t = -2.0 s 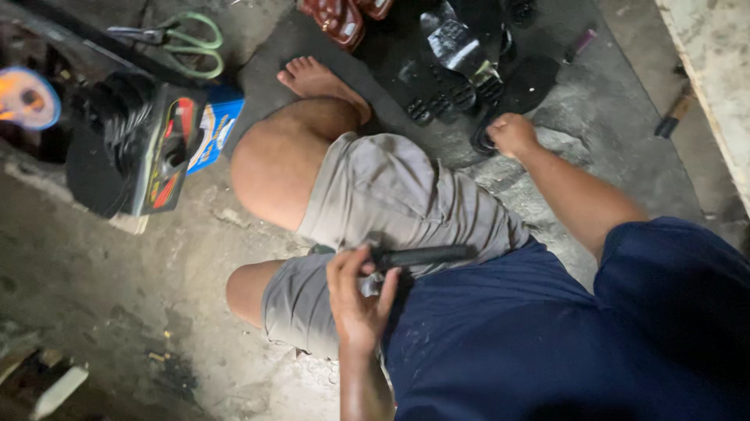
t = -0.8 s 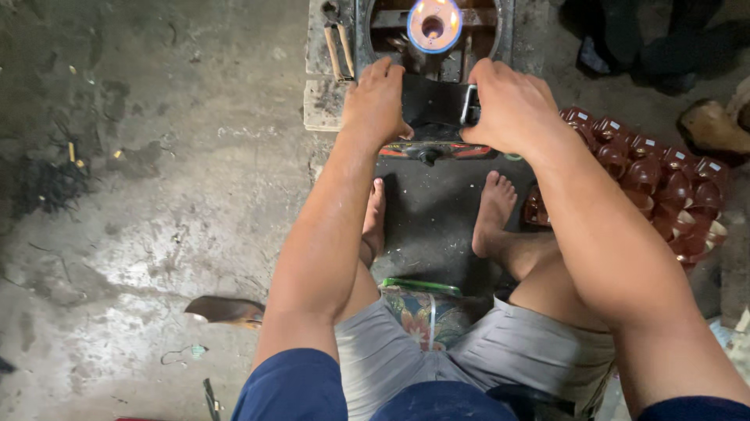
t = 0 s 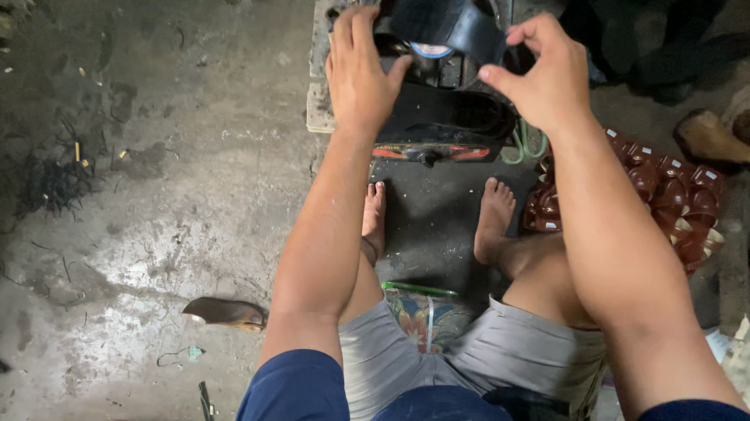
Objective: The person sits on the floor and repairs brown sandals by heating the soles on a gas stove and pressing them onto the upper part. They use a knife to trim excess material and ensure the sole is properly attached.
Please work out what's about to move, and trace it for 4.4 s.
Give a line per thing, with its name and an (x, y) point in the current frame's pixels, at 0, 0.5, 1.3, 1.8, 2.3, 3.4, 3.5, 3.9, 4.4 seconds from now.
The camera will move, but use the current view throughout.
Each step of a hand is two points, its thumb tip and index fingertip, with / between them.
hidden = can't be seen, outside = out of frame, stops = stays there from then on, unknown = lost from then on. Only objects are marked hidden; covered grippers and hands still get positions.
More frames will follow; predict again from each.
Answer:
black rubber sole: (443, 26) (465, 58) (385, 25) (557, 254) (578, 275) (553, 297) stops
brown sandal upper: hidden hidden hidden hidden hidden (555, 53) (521, 53) (463, 52) (547, 73)
left hand: (404, 59)/(373, 11) (416, 96)/(407, 63) (354, 69)/(339, 51) (502, 222)/(496, 220) (531, 255)/(517, 246) (567, 184)/(531, 149) (559, 190)/(536, 161) (554, 173)/(534, 140) (530, 107)/(457, 67)
right hand: (488, 72)/(517, 44) (499, 82)/(528, 42) (664, 33)/outside unknown

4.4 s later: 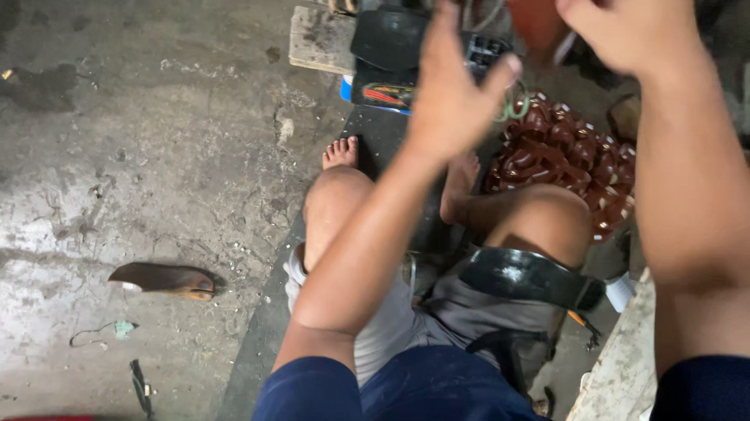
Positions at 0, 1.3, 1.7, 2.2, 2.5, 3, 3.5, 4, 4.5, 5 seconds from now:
black rubber sole: (530, 278) (530, 278) (576, 259) (518, 307) (523, 311) (508, 303) (502, 292) (506, 249) (517, 287) (508, 292)
brown sandal upper: (537, 26) (454, 253) (442, 256) (452, 256) (460, 278) (448, 279) (458, 241) (466, 209) (468, 268) (473, 272)
left hand: (524, 59)/outside (447, 214)/(442, 173) (437, 227)/(425, 192) (463, 249)/(452, 200) (440, 262)/(477, 212) (468, 284)/(470, 221) (462, 267)/(454, 223) (391, 244)/(372, 205) (477, 320)/(462, 253) (483, 302)/(479, 282)
right hand: (576, 8)/(579, 3) (558, 258)/(568, 231) (613, 273)/(611, 268) (517, 296)/(506, 266) (498, 274)/(500, 247) (489, 278)/(490, 251) (470, 280)/(471, 251) (518, 282)/(521, 262) (517, 277)/(533, 260) (516, 281)/(522, 257)

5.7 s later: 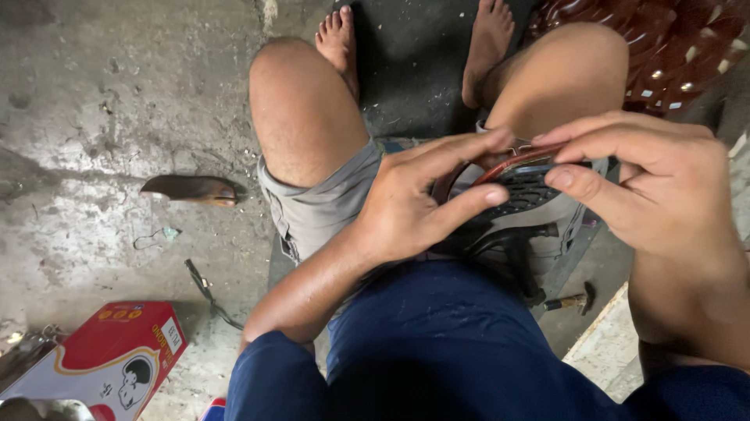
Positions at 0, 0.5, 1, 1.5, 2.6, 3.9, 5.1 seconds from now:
black rubber sole: (516, 193) (513, 195) (488, 196) (468, 176) (469, 154) (513, 166) (662, 191)
brown sandal upper: (498, 167) (515, 157) (496, 149) (497, 153) (407, 166) (527, 183) (697, 205)
left hand: (493, 200)/(494, 143) (497, 185)/(497, 156) (467, 168)/(474, 144) (472, 107)/(463, 101) (540, 180)/(545, 159) (534, 190)/(507, 172) (553, 302)/(558, 242)
right hand: (554, 172)/(557, 152) (547, 176)/(556, 155) (538, 161)/(545, 150) (502, 184)/(506, 169) (529, 189)/(544, 155) (560, 196)/(559, 164) (617, 310)/(626, 250)

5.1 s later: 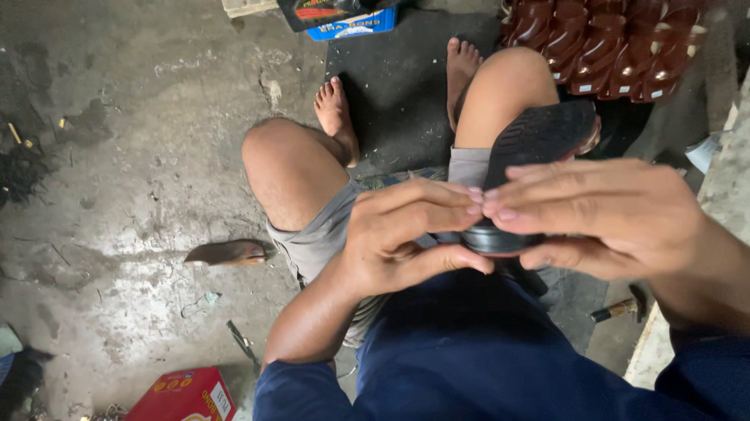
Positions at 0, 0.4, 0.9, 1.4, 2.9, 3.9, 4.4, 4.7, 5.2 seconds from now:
black rubber sole: (525, 164) (470, 164) (470, 149) (468, 155) hidden (417, 142) (430, 181) (452, 199) (447, 197)
brown sandal upper: (551, 170) (466, 180) (468, 194) (472, 200) (455, 135) (433, 212) (420, 192) (438, 200) (436, 204)
black-handled metal tool: (527, 278) (527, 278) (527, 278) (527, 278) hidden hidden hidden (492, 246) (527, 251)
left hand: (477, 268)/(466, 218) (429, 207)/(411, 171) (454, 227)/(427, 193) (417, 221)/(427, 199) (447, 164)/(445, 154) (407, 168)/(420, 141) (451, 229)/(385, 121) (454, 233)/(411, 126) (450, 259)/(415, 139)
right hand: (522, 264)/(505, 211) (477, 184)/(473, 154) (455, 205)/(456, 186) (458, 215)/(464, 197) (468, 179)/(463, 142) (460, 228)/(448, 213) (453, 271)/(451, 204) (495, 261)/(479, 225) (490, 271)/(485, 255)

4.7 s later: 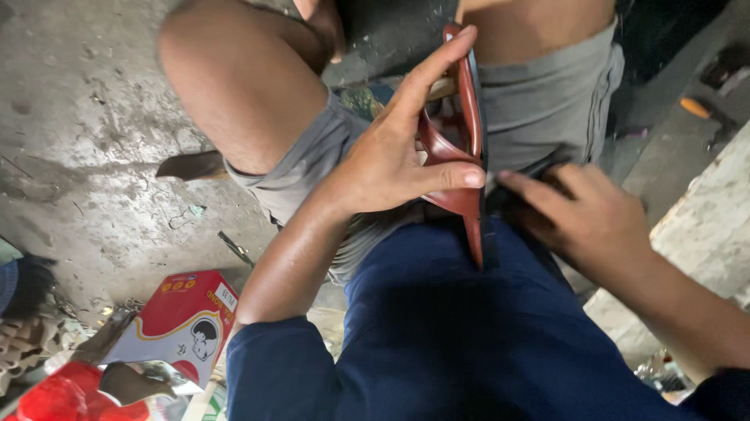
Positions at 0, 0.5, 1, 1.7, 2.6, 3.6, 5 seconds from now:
black rubber sole: (485, 158) (478, 150) (476, 143) (482, 161) (496, 163) (511, 182) (420, 175)
brown sandal upper: (465, 158) (462, 159) (460, 154) (461, 165) (471, 169) (478, 191) (402, 165)
black-handled metal tool: (521, 210) (565, 227) (563, 223) (592, 208) (620, 214) (666, 234) (532, 219)
left hand: (480, 201)/(443, 38) (468, 228)/(445, 58) (468, 228)/(447, 59) (467, 205)/(451, 55) (486, 201)/(485, 119) (498, 219)/(499, 181) (440, 234)/(445, 216)
right hand: (520, 223)/(510, 180) (513, 241)/(510, 222) (499, 238)/(496, 222) (509, 212)/(511, 190) (528, 217)/(531, 198) (563, 236)/(561, 207) (478, 238)/(474, 226)

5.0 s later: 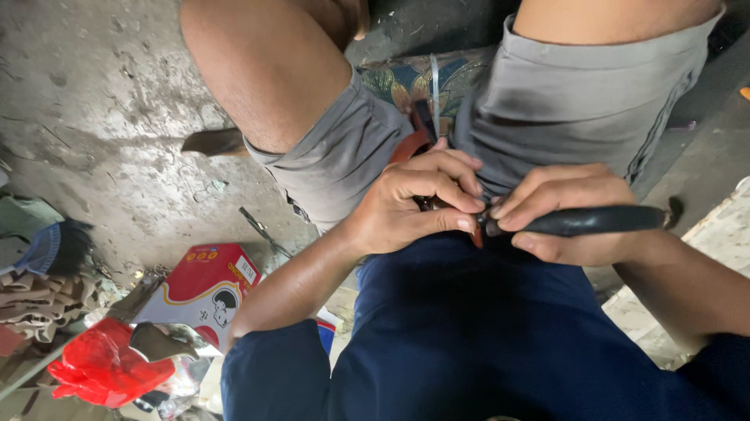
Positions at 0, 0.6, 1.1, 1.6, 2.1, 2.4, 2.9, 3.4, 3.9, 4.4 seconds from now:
black rubber sole: (451, 164) (454, 163) (458, 149) (439, 147) (439, 144) (440, 144) (475, 130) (485, 135) (489, 142) (506, 157)
brown sandal upper: (431, 152) (438, 155) (441, 145) (424, 151) (425, 149) (424, 149) (456, 130) (469, 138) (473, 146) (484, 171)
black-handled metal tool: (580, 221) (579, 206) (568, 204) (567, 228) (565, 235) (588, 220) (569, 256) (600, 238) (604, 229) (619, 205)
left hand: (470, 231)/(477, 211) (467, 231)/(475, 141) (477, 226)/(493, 145) (483, 199)/(481, 146) (495, 205)/(485, 150) (494, 201)/(490, 145) (474, 182)/(412, 57) (485, 225)/(496, 115) (488, 222)/(498, 116) (474, 178)/(475, 44)
right hand: (513, 236)/(509, 223) (516, 235)/(509, 219) (503, 231)/(493, 214) (507, 223)/(510, 200) (513, 203)/(518, 191) (515, 239)/(529, 175) (502, 244)/(529, 203) (535, 244)/(539, 225) (527, 233)/(528, 215) (540, 215)/(535, 196)

